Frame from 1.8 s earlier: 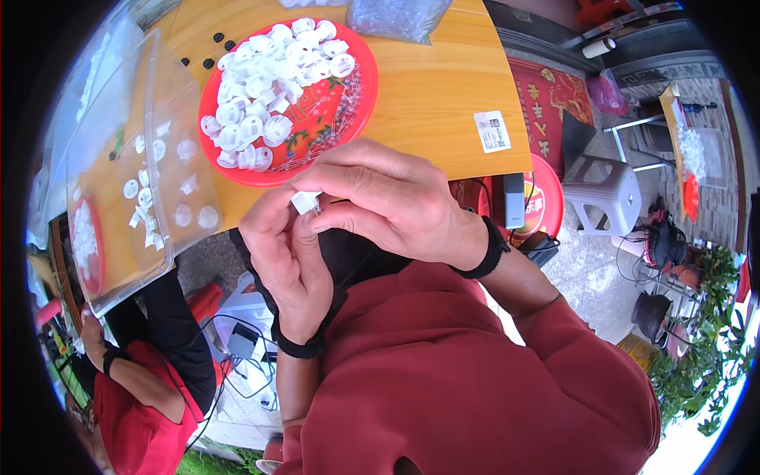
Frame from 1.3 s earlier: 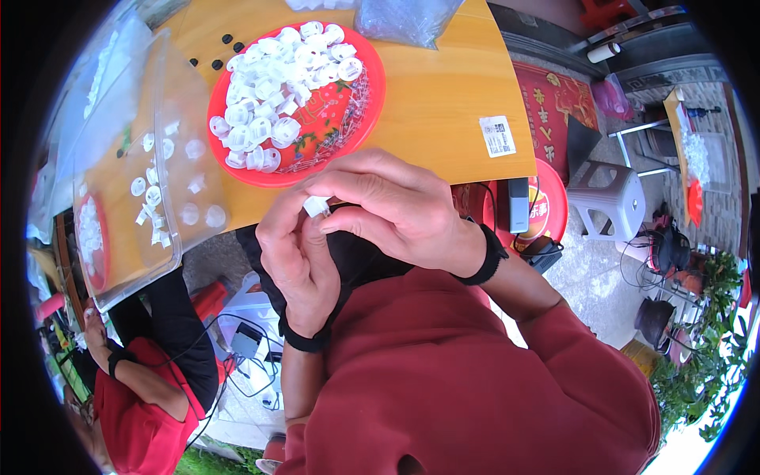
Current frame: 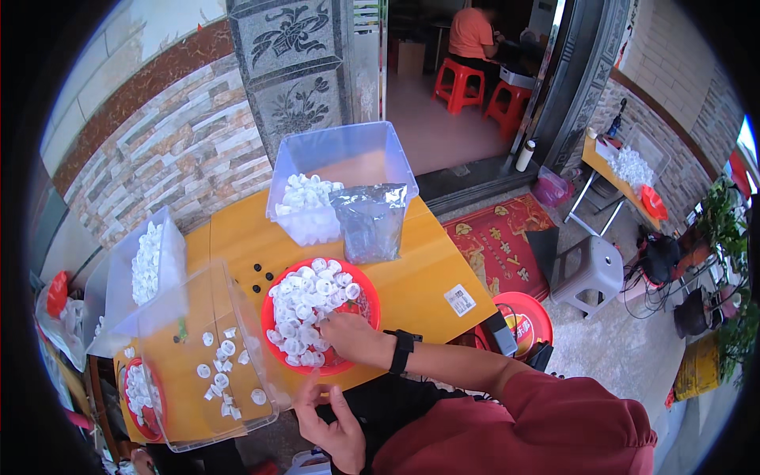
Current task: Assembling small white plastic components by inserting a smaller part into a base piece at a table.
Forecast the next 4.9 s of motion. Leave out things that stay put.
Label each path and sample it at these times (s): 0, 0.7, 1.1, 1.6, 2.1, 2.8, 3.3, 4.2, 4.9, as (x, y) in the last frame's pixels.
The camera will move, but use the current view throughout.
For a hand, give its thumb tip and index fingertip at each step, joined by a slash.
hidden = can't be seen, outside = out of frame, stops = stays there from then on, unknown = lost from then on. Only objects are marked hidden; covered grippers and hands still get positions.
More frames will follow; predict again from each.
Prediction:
white plastic base: hidden (333, 370) (334, 374) (330, 376) (345, 390) (338, 370) stops
left hand: (333, 390)/(310, 377) (327, 367)/(332, 353) (327, 370)/(332, 356) (334, 360)/(344, 361) (334, 371)/(343, 375) (340, 373)/(331, 355) (343, 374)/(334, 359) (345, 374)/(337, 360) (350, 373)/(337, 362)
right hand: (332, 337)/(328, 331) (351, 314)/(351, 309) (349, 313)/(351, 311) (353, 361)/(349, 353) (357, 371)/(351, 366) (367, 355)/(366, 349) (364, 364)/(364, 359) stops

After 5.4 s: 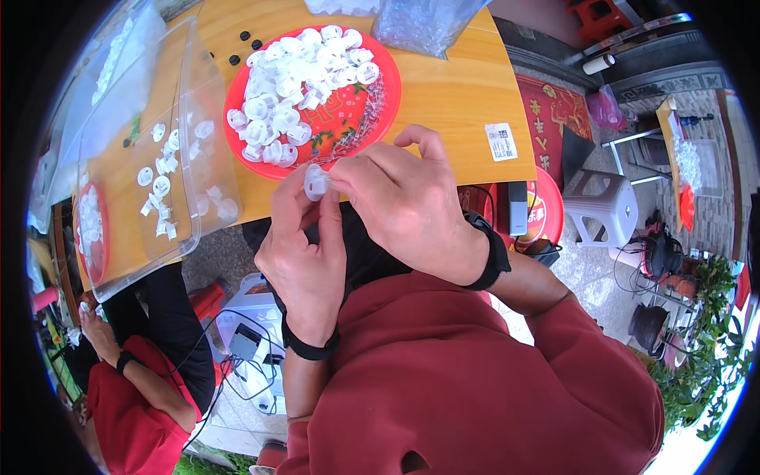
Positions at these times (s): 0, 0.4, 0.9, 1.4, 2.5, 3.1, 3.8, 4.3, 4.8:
white plastic base: (315, 182) (333, 181) (338, 183) (346, 189) (341, 193) (337, 187) hidden hidden hidden
white plastic base: hidden hidden hidden hidden hidden hidden hidden (314, 97) (315, 164)
small bulb with wire leads: (341, 185) (347, 190) (351, 194) (355, 199) (349, 206) (341, 197) hidden hidden hidden
left hand: (328, 195)/(306, 170) (337, 199)/(319, 177) (335, 202)/(321, 176) (339, 205)/(327, 179) (332, 205)/(329, 179) (329, 198)/(325, 173) (439, 336)/(442, 329) (323, 335)/(283, 338) (304, 173)/(308, 159)
right hand: (347, 185)/(345, 176) (348, 205)/(338, 160) (352, 203)/(336, 165) (361, 215)/(342, 170) (354, 218)/(345, 166) (346, 213)/(342, 165) (300, 126)/(300, 111) (320, 106)/(328, 105) (324, 149)/(328, 165)

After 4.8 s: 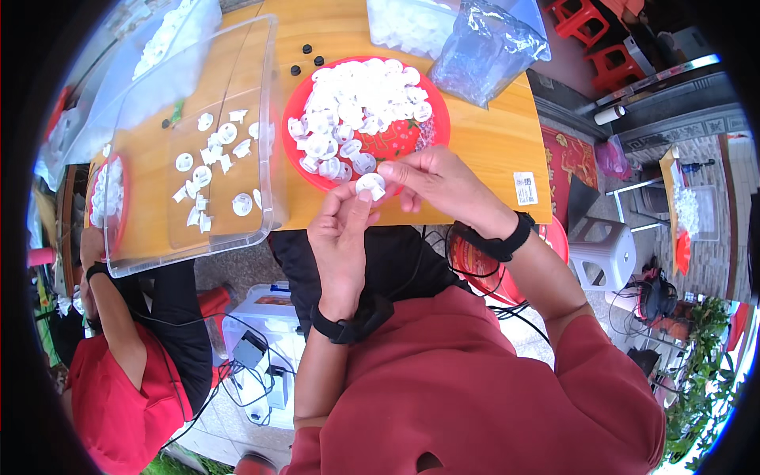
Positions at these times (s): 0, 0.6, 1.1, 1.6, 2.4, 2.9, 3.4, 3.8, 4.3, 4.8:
white plastic base: (370, 186) (354, 207) (372, 214) (362, 217) (373, 207) (378, 208) (377, 200) stops
small bulb with wire leads: hidden hidden (371, 189) (367, 195) (388, 195) (392, 198) stops
left hand: (361, 193)/(362, 181) (340, 195)/(350, 185) (365, 195)/(373, 194) (349, 196)/(359, 199) (372, 206)/(371, 184) (377, 208)/(378, 196) (369, 207)/(353, 171) (368, 207)/(338, 166) (367, 208)/(334, 167) unknown
right hand: (383, 174)/(380, 189) (390, 158)/(391, 154) (380, 200)/(370, 169) (384, 204)/(385, 195) (403, 200)/(409, 188) (407, 204)/(410, 195) (411, 210)/(418, 201) (408, 211)/(417, 204) (406, 208)/(416, 204) (405, 207)/(412, 199)

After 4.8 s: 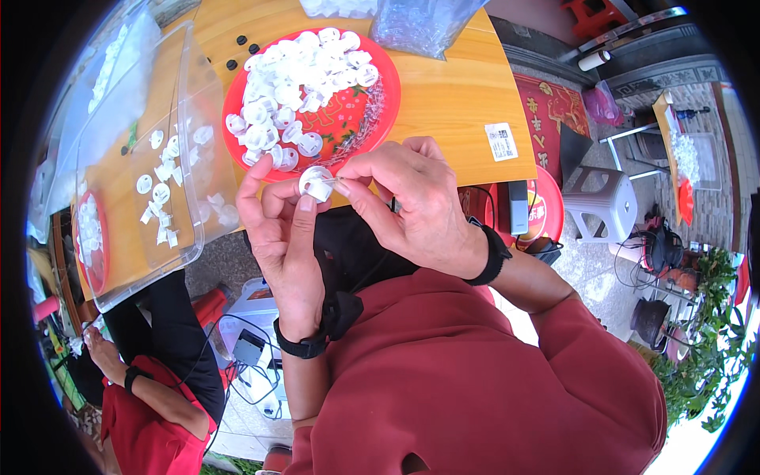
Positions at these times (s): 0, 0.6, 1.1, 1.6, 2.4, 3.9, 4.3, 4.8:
white plastic base: (312, 183) (310, 183) (324, 187) (333, 190) (332, 198) (162, 197) hidden hidden
small bulb with wire leads: (332, 180) (326, 182) hidden hidden (341, 210) hidden hidden hidden
right hand: (347, 187)/(350, 178) (342, 184)/(347, 179) (339, 206)/(332, 169) (347, 214)/(331, 179) (349, 224)/(336, 176) (351, 144)/(350, 131) (307, 140)/(319, 131) (322, 172)/(324, 167)

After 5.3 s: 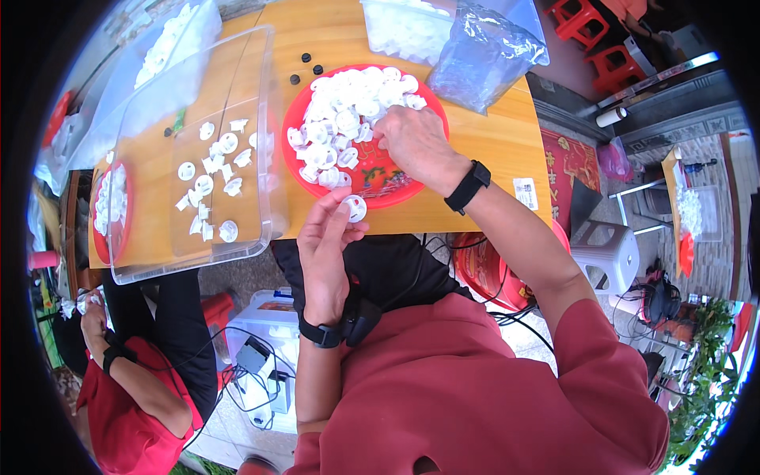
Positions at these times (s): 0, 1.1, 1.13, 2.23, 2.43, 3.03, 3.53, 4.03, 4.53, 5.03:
white plastic base: (354, 209) (356, 214) (357, 214) (352, 215) (353, 217) (347, 220) (360, 215) (371, 215) (367, 222) (364, 229)
small bulb with wire leads: hidden hidden hidden hidden hidden hidden (374, 170) (370, 201) (376, 201) (382, 202)
left hand: (341, 205)/(346, 190) (343, 208)/(350, 194) (342, 208)/(350, 194) (337, 209)/(345, 196) (339, 210)/(346, 197) (335, 213)/(340, 199) (348, 205)/(355, 192) (362, 203)/(367, 195) (328, 216)/(335, 207) (347, 208)/(354, 209)
right hand: (386, 139)/(386, 137) (398, 142)/(398, 140) (399, 144)/(399, 141) (411, 147)/(414, 142) (446, 137)/(451, 134) (376, 173)/(381, 171) (387, 167)/(395, 162) (378, 204)/(374, 193) (356, 227)/(347, 201) (384, 220)/(387, 213)

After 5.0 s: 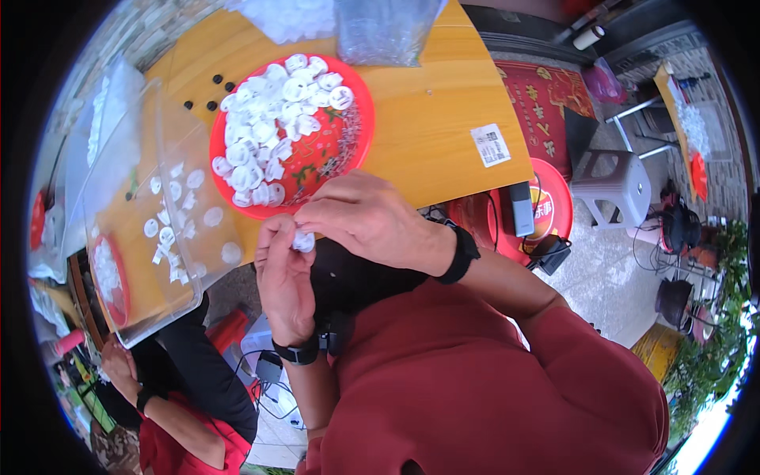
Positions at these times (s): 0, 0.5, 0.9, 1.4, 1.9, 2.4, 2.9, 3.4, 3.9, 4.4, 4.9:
white plastic base: (303, 241) (292, 218) (278, 226) (284, 224) (285, 226) (286, 228) (285, 227) (294, 226) (295, 232) (294, 240) (291, 249)
small bulb with wire leads: (302, 214) (306, 215) (297, 227) (292, 222) (294, 226) (297, 225) (296, 227) (310, 237) (308, 240) (305, 247) (301, 255)
left hand: (279, 225)/(287, 224) (291, 231)/(279, 205) (277, 240)/(269, 221) (290, 239)/(281, 227) (290, 240)/(282, 231) (294, 241)/(285, 233) (305, 240)/(286, 233) (304, 247)/(282, 230) (297, 247)/(282, 227) (291, 248)/(274, 229) (285, 253)/(271, 236)
right hand: (313, 230)/(311, 223) (322, 214)/(319, 205) (316, 229)/(312, 219) (306, 224)/(304, 213) (312, 233)/(314, 222) (314, 229)/(316, 219) (314, 227)/(313, 219) (311, 257)/(290, 207) (310, 259)/(290, 217) (306, 260)/(284, 222) (304, 268)/(281, 231)

